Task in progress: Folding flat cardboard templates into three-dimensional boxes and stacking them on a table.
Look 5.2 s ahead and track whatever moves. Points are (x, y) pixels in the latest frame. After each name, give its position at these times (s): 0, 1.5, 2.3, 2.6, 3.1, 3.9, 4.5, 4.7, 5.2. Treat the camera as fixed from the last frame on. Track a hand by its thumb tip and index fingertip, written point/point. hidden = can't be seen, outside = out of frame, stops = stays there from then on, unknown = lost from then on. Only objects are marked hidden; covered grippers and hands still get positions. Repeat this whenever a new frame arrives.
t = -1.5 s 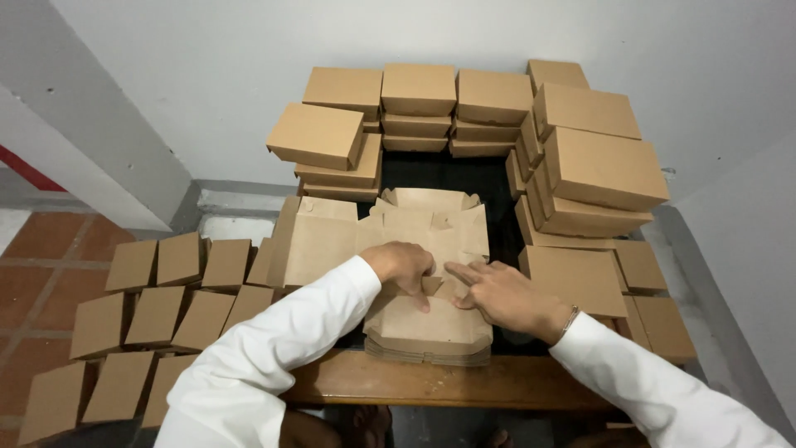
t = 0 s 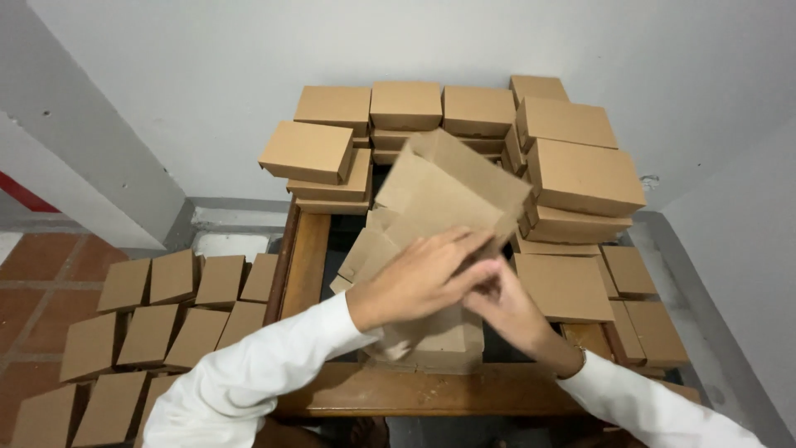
brown cardboard box template: (432, 234) (472, 277) stops
left hand: (501, 269)/(495, 243) (409, 301)/(398, 293) (386, 299)/(393, 304) (387, 297)/(388, 294) (389, 306)/(377, 276) (388, 317)/(373, 275) (387, 312)/(375, 267) (388, 317)/(379, 269) (390, 312)/(391, 305)
right hand: (459, 299)/(476, 244) (423, 332)/(428, 308) (427, 333)/(436, 328) (426, 326)/(402, 317) (424, 307)/(415, 313) (464, 328)/(431, 314) (445, 354)/(432, 316) (445, 353)/(433, 319) (435, 352)/(426, 315)

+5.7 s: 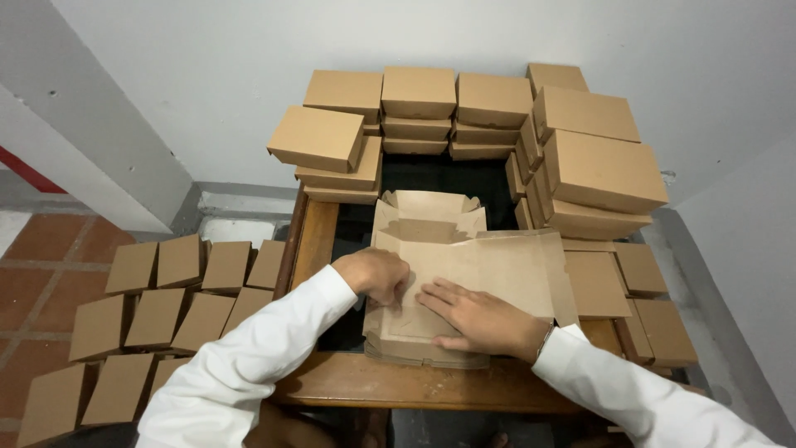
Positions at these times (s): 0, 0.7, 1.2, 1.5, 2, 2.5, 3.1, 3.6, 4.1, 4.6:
brown cardboard box template: (473, 274) (469, 271) (468, 271) (467, 272) (465, 273) (461, 274) (460, 270) (464, 273) (465, 274) (444, 268)
left hand: (395, 309)/(392, 302) (410, 297)/(400, 302) (404, 297)/(396, 284) (408, 308)/(396, 280) (405, 310)/(393, 278) (426, 290)/(416, 275) (431, 307)/(407, 279) (433, 290)/(420, 270) (431, 323)/(423, 287) (415, 312)/(412, 295)
right hand: (434, 344)/(422, 301) (441, 298)/(434, 300) (470, 306)/(441, 310) (458, 314)/(425, 313) (483, 308)/(464, 307) (482, 303)/(456, 293) (467, 304)/(469, 308) (467, 303)/(467, 308) (467, 340)/(459, 313) (439, 328)/(437, 309)

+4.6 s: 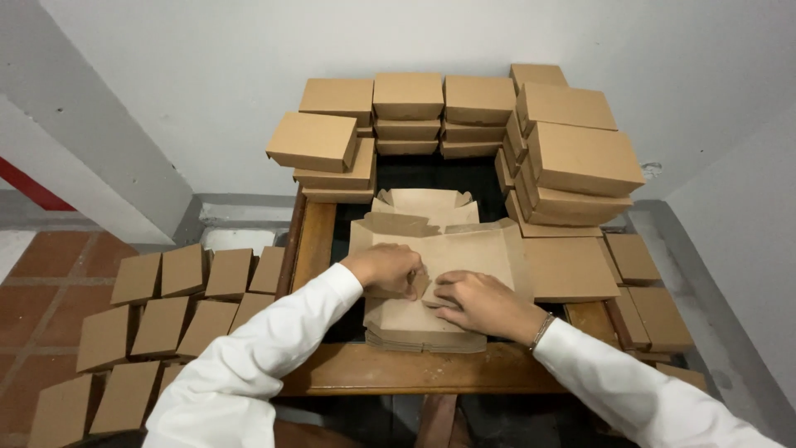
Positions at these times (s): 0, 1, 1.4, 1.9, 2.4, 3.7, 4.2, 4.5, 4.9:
brown cardboard box template: (440, 259) (439, 259) (440, 259) (441, 257) (440, 258) (438, 259) (438, 260) (436, 259) (422, 263)
left hand: (414, 302)/(411, 287) (409, 285)/(411, 288) (411, 289)/(410, 289) (421, 282)/(413, 287) (428, 282)/(409, 285) (429, 297)/(415, 282) (428, 296)/(418, 287) (445, 303)/(431, 287) (431, 302)/(427, 296)
right hand: (438, 315)/(435, 298) (441, 298)/(428, 298) (450, 296)/(428, 305) (455, 309)/(430, 306) (459, 301)/(429, 301) (479, 291)/(452, 288) (475, 289)/(446, 283) (474, 293)/(449, 287) (454, 315)/(450, 291)

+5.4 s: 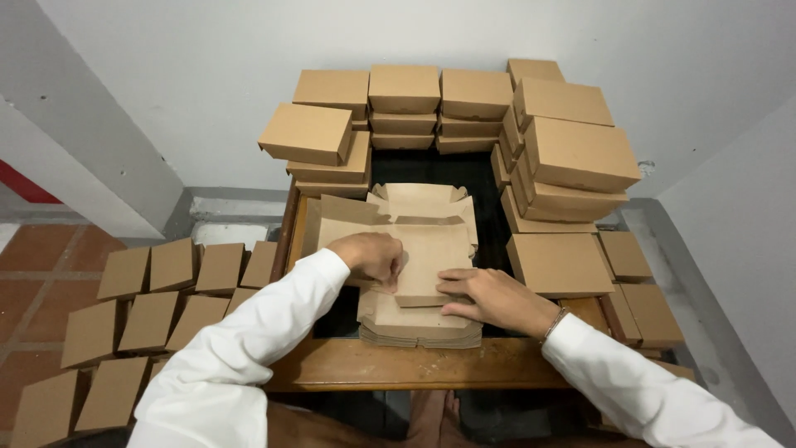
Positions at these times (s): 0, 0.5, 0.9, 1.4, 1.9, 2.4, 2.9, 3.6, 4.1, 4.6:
brown cardboard box template: (391, 250) (393, 249) (391, 249) (395, 250) (393, 250) (393, 249) (394, 249) (393, 250) (370, 249) (369, 247)
left hand: (392, 293)/(390, 283) (407, 288)/(409, 288) (407, 282)/(394, 265) (405, 295)/(396, 260) (401, 299)/(396, 260) (406, 295)/(394, 258) (428, 296)/(414, 265) (445, 297)/(438, 288) (419, 293)/(417, 287) (419, 291)/(419, 285)
right hand: (443, 311)/(436, 292) (448, 285)/(431, 279) (438, 297)/(428, 292) (463, 301)/(448, 301) (483, 296)/(460, 300) (475, 297)/(457, 300) (478, 300)/(454, 303) (464, 297)/(461, 292) (445, 310)/(444, 297) (440, 289)/(446, 288)

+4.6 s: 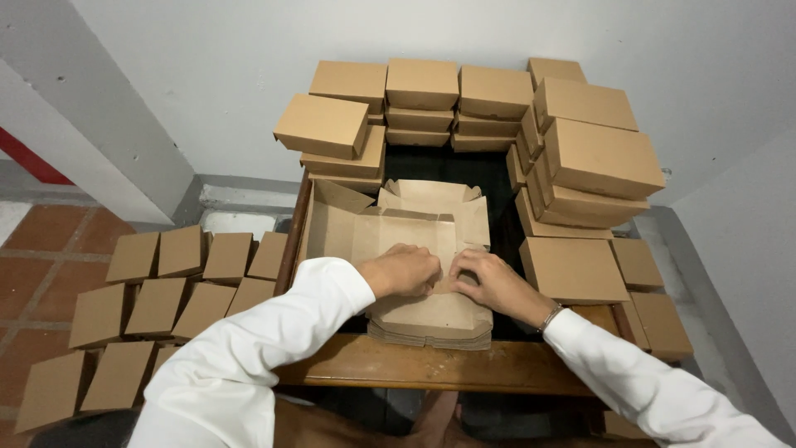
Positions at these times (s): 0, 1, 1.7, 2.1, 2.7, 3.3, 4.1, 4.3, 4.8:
brown cardboard box template: (379, 243) (367, 248) (368, 249) (371, 249) (392, 233) (397, 195) (424, 205) (423, 204) (413, 230)
left hand: (428, 289)/(428, 283) (428, 290)/(426, 286) (430, 291)/(428, 284) (410, 305)/(410, 285) (378, 243)/(369, 248) (413, 188)/(408, 178) (458, 199)/(458, 197) (470, 198)/(471, 192) (457, 230)/(455, 223)
right hand: (449, 288)/(455, 287) (455, 291)/(456, 274) (455, 294)/(459, 280) (454, 293)/(459, 279) (472, 217)/(475, 205) (437, 240)/(439, 194) (505, 207)/(501, 177) (498, 207)/(501, 173) (471, 230)/(473, 203)

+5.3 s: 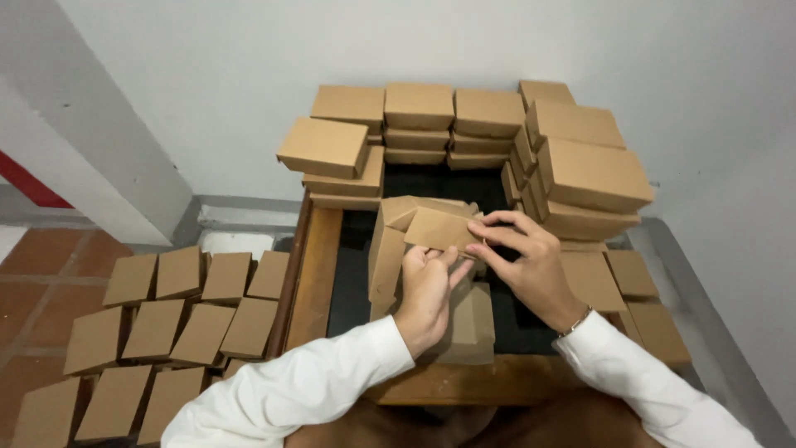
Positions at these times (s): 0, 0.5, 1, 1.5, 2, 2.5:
left hand: (457, 243)/(446, 234) (460, 244)/(453, 235) (463, 252)/(458, 240) (454, 232)/(460, 235) (454, 228)/(466, 242) (454, 238)/(467, 249)
right hand: (470, 242)/(470, 222) (467, 245)/(483, 238) (478, 242)/(494, 242) (481, 237)/(485, 232) (468, 255)/(481, 263) (466, 264)/(490, 274)

